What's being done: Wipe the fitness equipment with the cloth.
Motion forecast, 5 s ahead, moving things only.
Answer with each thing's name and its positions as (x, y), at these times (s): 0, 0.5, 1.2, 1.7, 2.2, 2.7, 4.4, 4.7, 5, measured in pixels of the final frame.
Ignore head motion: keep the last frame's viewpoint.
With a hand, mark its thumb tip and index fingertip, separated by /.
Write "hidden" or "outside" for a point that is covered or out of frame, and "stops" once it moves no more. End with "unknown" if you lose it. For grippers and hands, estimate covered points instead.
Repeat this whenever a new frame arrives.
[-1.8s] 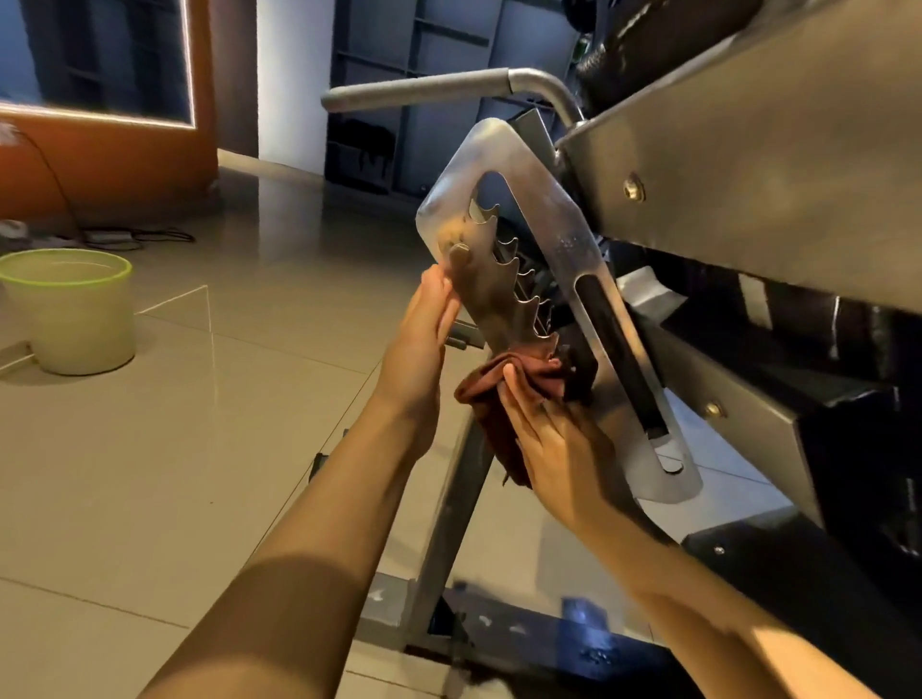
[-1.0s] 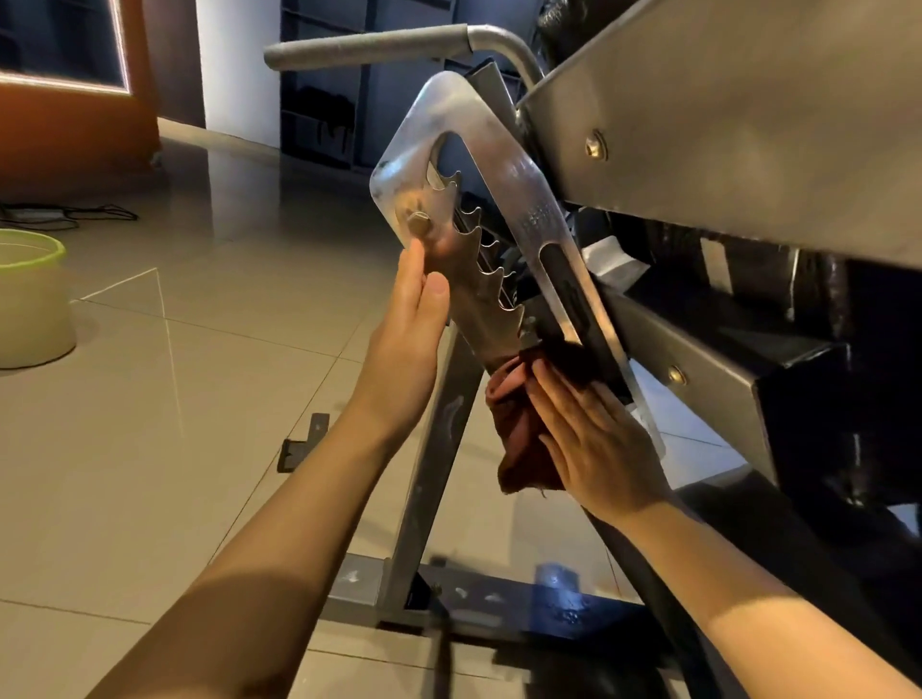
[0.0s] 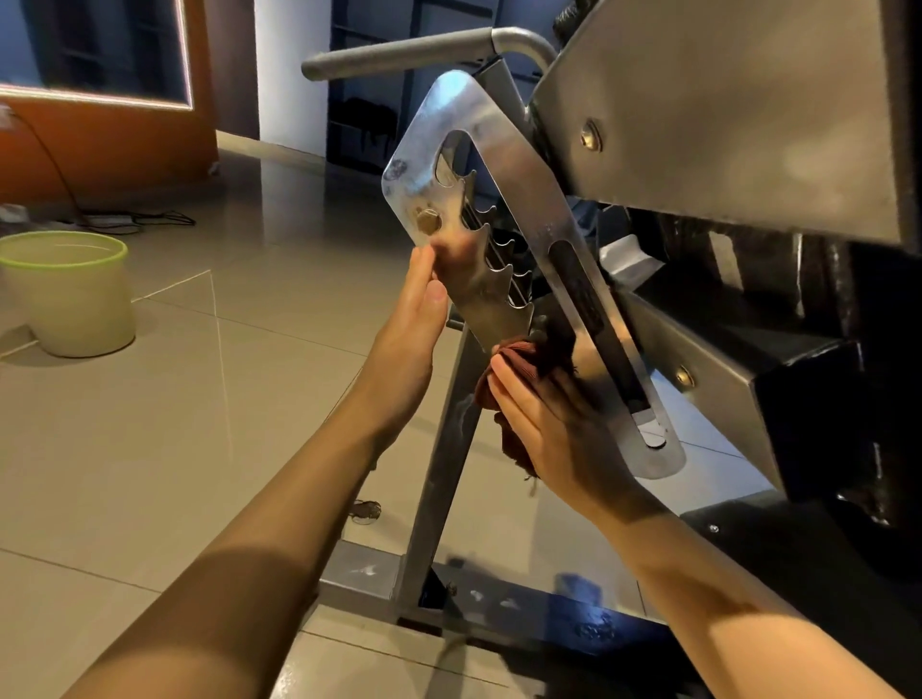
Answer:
reddish-brown cloth: (514, 386) (515, 414) (454, 377) (465, 386) (443, 487) (436, 536) (431, 595) (437, 555) (423, 594)
left hand: (448, 284)/(445, 237) (430, 261)/(439, 224) (451, 407)/(455, 361) (479, 368)/(449, 345) (467, 463)/(410, 452) (455, 520)/(409, 502) (451, 586)/(402, 577) (473, 524)/(430, 508) (427, 549)/(396, 562)
right hand: (517, 410)/(521, 390) (508, 425)/(481, 407) (456, 383)/(447, 355) (580, 402)/(547, 359) (535, 426)/(526, 377) (545, 421)/(528, 379) (468, 495)/(438, 481) (471, 502)/(439, 481) (470, 504)/(437, 476)

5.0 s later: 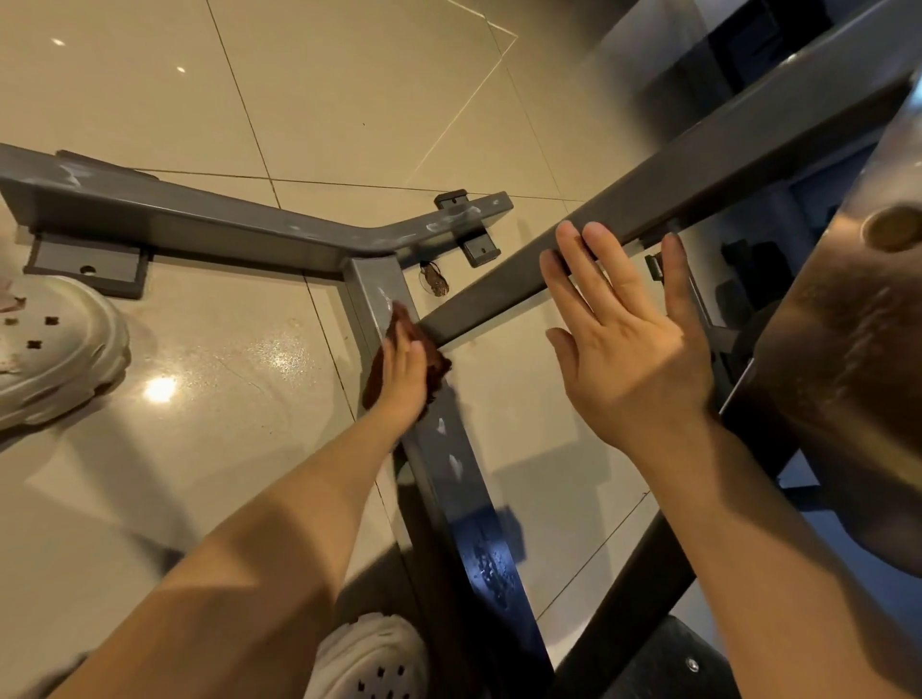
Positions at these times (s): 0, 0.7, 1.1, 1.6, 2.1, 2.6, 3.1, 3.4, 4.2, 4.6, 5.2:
reddish-brown cloth: (411, 356) (458, 394) (458, 394) (455, 377) (482, 380) (446, 440) (344, 489) (289, 425) (356, 409) (570, 299) (608, 220)
left hand: (453, 333)/(417, 322) (524, 395)/(511, 328) (422, 460)/(418, 411) (354, 408)/(364, 398) (359, 409)/(370, 403) (420, 478)/(416, 416) (399, 446)/(437, 455) (337, 404)/(397, 369) (333, 351)/(341, 352) (538, 265)/(545, 259) (527, 224)/(538, 218)
right hand: (553, 313)/(559, 242) (564, 311)/(556, 248) (510, 357)/(495, 336) (470, 394)/(471, 404) (480, 391)/(486, 397) (482, 452)/(470, 440) (399, 481)/(428, 449) (334, 428)/(339, 415) (428, 420)/(433, 401) (631, 319)/(660, 302) (619, 221)/(630, 208)

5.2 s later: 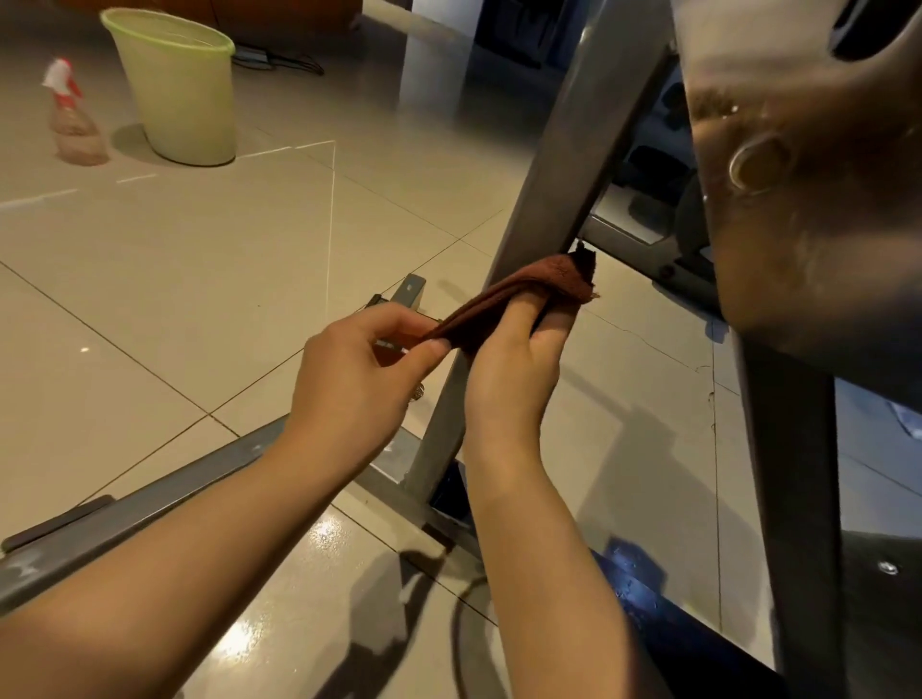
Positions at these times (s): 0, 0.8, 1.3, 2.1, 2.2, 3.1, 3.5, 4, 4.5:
reddish-brown cloth: (516, 295) (543, 270) (526, 241) (495, 336) (476, 371) (433, 476) (499, 354) (445, 482) (470, 414)
left hand: (450, 336)/(457, 329) (575, 220)/(569, 195) (522, 140)/(526, 133) (415, 262)/(465, 272) (404, 293)/(455, 304) (396, 408)/(421, 414) (389, 408)/(415, 414) (422, 424)/(443, 410) (399, 395)/(450, 423)
right hand: (525, 278)/(525, 265) (564, 234)/(611, 215) (560, 249)/(593, 230) (483, 310)/(516, 292) (471, 345)/(493, 336) (422, 459)/(421, 473) (474, 332)/(507, 320) (425, 486)/(431, 497) (437, 406)/(476, 390)

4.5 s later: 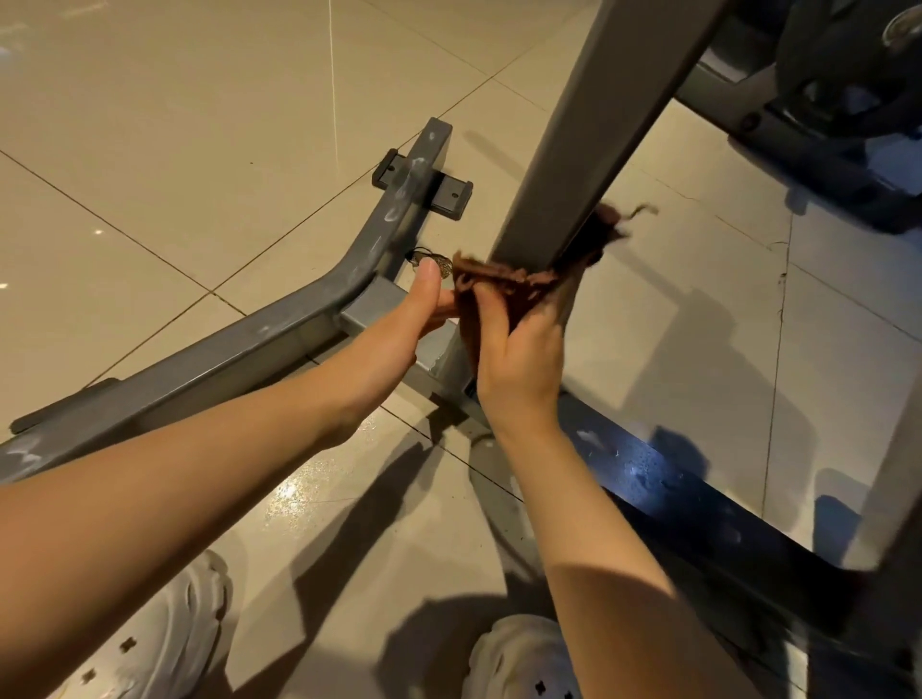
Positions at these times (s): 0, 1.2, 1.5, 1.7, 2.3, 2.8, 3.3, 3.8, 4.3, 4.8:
reddish-brown cloth: (521, 288) (500, 495) (531, 524) (546, 535) (546, 428) (562, 428) (559, 437) (578, 445) (583, 432) (577, 442)
left hand: (432, 258)/(499, 298) (513, 492)/(503, 448) (535, 501)/(551, 494) (552, 515)/(571, 513) (451, 398)/(459, 394) (504, 484)/(511, 463) (512, 436)/(553, 410) (512, 449)/(546, 415) (533, 434)/(577, 416) (534, 447)/(555, 389)
right hand: (481, 277)/(528, 257) (530, 464)/(526, 436) (537, 552)/(578, 449) (573, 527)/(574, 512) (560, 407)/(577, 393) (546, 469)/(562, 456) (600, 434)/(590, 438) (643, 411)/(642, 411) (544, 434)/(570, 452) (636, 416)/(625, 420)

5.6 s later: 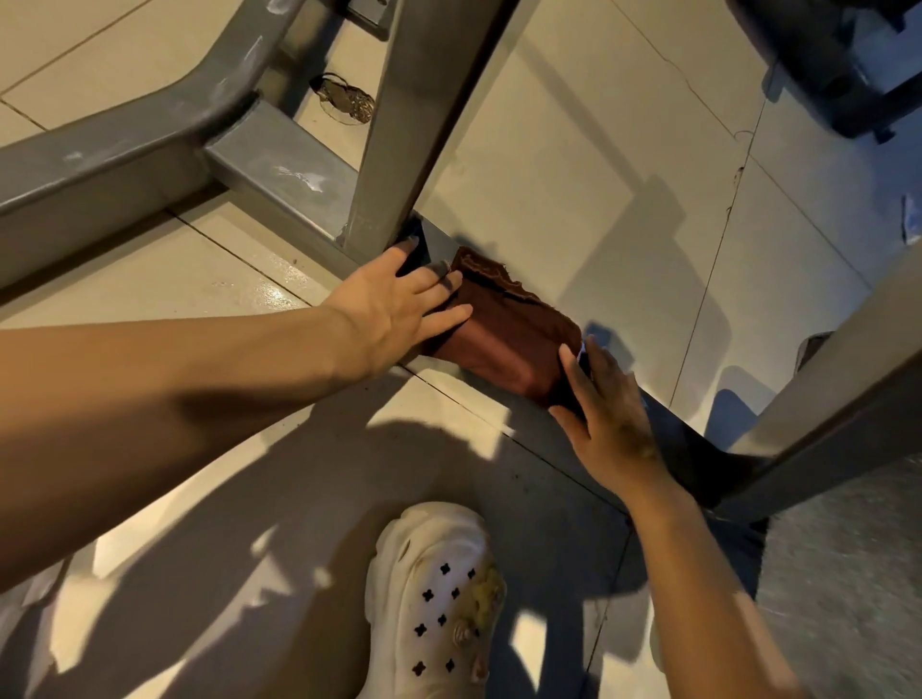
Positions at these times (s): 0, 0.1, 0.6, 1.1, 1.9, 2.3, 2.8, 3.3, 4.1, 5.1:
reddish-brown cloth: (504, 331) (505, 333) (508, 323) (508, 320) (527, 332) (594, 379) (505, 319) (652, 430) (605, 393) (397, 553)
left hand: (402, 333)/(477, 298) (408, 333)/(475, 284) (407, 349)/(483, 325) (409, 343)/(466, 295) (403, 254)/(355, 182) (375, 253)/(355, 187) (410, 315)/(355, 191) (408, 315)/(352, 188) (402, 336)/(365, 210) (370, 462)/(372, 463)
right hand: (552, 405)/(563, 346) (581, 397)/(576, 352) (530, 392)/(543, 358) (478, 325)/(488, 290) (496, 317)/(536, 295) (558, 392)/(590, 357) (442, 312)/(468, 275) (601, 443)/(643, 405) (575, 419)/(592, 380) (440, 484)/(409, 481)

